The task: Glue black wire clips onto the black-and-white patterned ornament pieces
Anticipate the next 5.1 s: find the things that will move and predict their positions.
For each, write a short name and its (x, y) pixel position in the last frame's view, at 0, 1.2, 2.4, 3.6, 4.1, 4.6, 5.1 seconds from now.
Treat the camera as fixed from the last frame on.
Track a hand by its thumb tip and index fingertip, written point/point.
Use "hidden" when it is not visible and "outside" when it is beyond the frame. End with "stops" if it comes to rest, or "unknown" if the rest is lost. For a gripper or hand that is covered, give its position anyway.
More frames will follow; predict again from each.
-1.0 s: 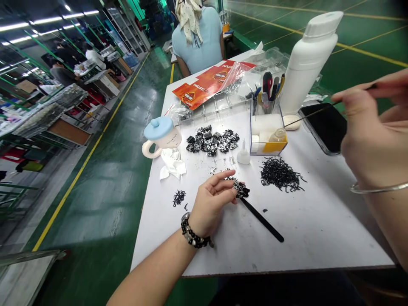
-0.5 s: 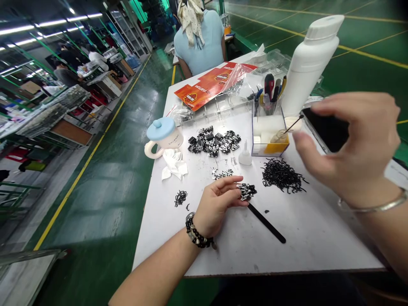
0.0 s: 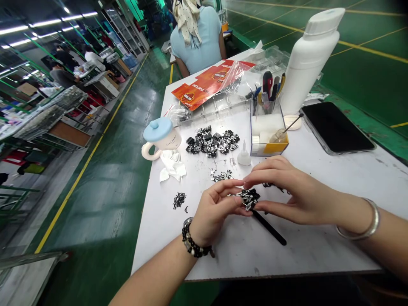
black-and-white patterned ornament piece: (249, 199) (280, 302) (254, 232) (250, 207) (252, 210) (253, 215) (253, 219)
small black wire clip: hidden hidden (254, 188) (250, 194) (251, 199) hidden hidden
left hand: (245, 199)/(245, 184) outside/(286, 291) (249, 236)/(252, 216) (248, 212)/(249, 194) (249, 213)/(251, 196) (250, 218)/(253, 202) (250, 222)/(254, 206)
right hand: (257, 203)/(246, 183) (187, 210)/(188, 209) (253, 189)/(249, 183) (252, 196)/(253, 193) (254, 199)/(250, 199) (260, 201)/(255, 205) (263, 207)/(252, 209)

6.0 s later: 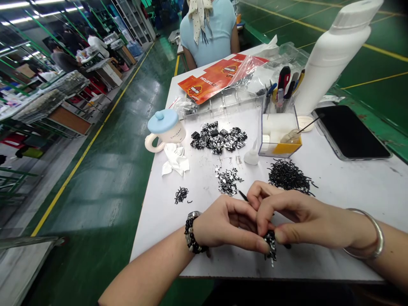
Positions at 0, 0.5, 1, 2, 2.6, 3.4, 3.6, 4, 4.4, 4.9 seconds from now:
black-and-white patterned ornament piece: (270, 245) (273, 247) (273, 244) (247, 203) (249, 199) (251, 192) (251, 192) (250, 188) (250, 190) (250, 192)
small black wire clip: hidden hidden hidden (311, 186) (313, 185) (258, 194) hidden hidden hidden hidden
left hand: (266, 258)/(268, 233) (269, 257)/(275, 235) (269, 256)/(276, 233) (239, 199)/(255, 195) (243, 196)/(254, 190) (249, 191)/(250, 186) (249, 190)/(248, 185) stops
right hand: (274, 245)/(261, 239) (278, 245)/(262, 238) (278, 239)/(263, 236) (316, 183)/(315, 187) (314, 186)/(318, 187) (262, 194)/(265, 201) (262, 193)/(263, 201) (258, 190)/(261, 198) (266, 195)/(260, 195) (268, 198)/(261, 197)

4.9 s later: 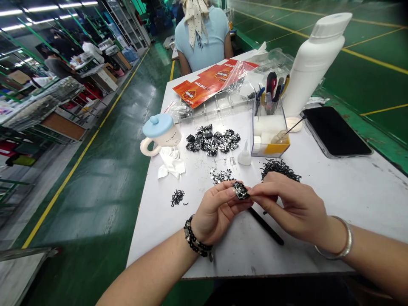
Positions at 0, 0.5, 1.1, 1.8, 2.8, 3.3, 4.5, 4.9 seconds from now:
black-and-white patterned ornament piece: (241, 191) (244, 194) (249, 198) (249, 205) (247, 200) (247, 198) (244, 199) (244, 200)
left hand: (237, 189)/(242, 185) (240, 192)/(244, 187) (242, 195)/(246, 181) (241, 207)/(256, 200) (243, 206)/(248, 201) (246, 205)/(251, 201) (252, 207)/(240, 198) (250, 204)/(241, 199)
right hand: (259, 197)/(251, 196) (259, 199)/(254, 200) (256, 205)/(248, 189) (252, 209)/(252, 202) (245, 211)/(240, 199) (244, 208)/(237, 196) (247, 197)/(254, 204) (248, 196)/(254, 203)

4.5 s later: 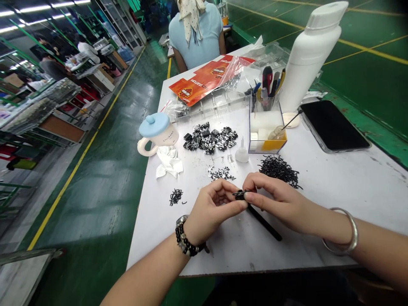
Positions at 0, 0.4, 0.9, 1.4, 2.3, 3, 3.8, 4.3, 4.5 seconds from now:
black-and-white patterned ornament piece: (240, 196) (241, 198) (251, 217) (253, 220) (239, 197) (241, 198) (233, 189) (240, 193) (241, 193)
left hand: (248, 205)/(236, 196) (246, 202)/(238, 197) (252, 223)/(244, 213) (256, 227)/(249, 217) (239, 208)/(241, 201) (243, 209)/(246, 202) (232, 188)/(229, 187) (239, 192)/(234, 190) (240, 192)/(234, 190)
right hand: (243, 194)/(250, 201) (244, 193)/(250, 200) (258, 215)/(249, 216) (259, 214)/(255, 219) (239, 208)/(236, 189) (245, 207)/(238, 190) (242, 204)/(237, 184) (241, 205)/(234, 188) (241, 205)/(233, 188)

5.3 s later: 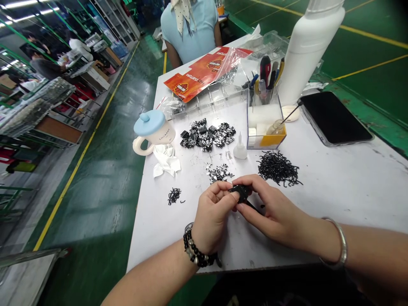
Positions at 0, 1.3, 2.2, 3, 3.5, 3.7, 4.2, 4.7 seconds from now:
black-and-white patterned ornament piece: (242, 193) (241, 196) (246, 201) (246, 200) stops
small translucent glue bottle: (240, 150) (266, 151) (286, 170) (307, 163) (288, 181) (287, 181) (305, 165) (246, 155)
left hand: (240, 193)/(233, 189) (241, 195)/(235, 193) (247, 200)/(241, 198) (245, 199)/(241, 197) stops
right hand: (242, 205)/(233, 189) (262, 146)/(267, 152) (268, 170)/(279, 177) (300, 159)/(303, 164) (271, 185)/(281, 187) (269, 185)/(280, 187) (298, 164)/(297, 165) (246, 163)/(250, 154)

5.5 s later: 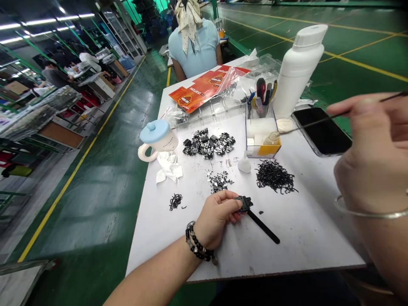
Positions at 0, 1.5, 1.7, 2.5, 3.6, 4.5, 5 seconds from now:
thin metal applicator rod: hidden (305, 135) (297, 146) (270, 180) hidden (281, 128) (281, 128)

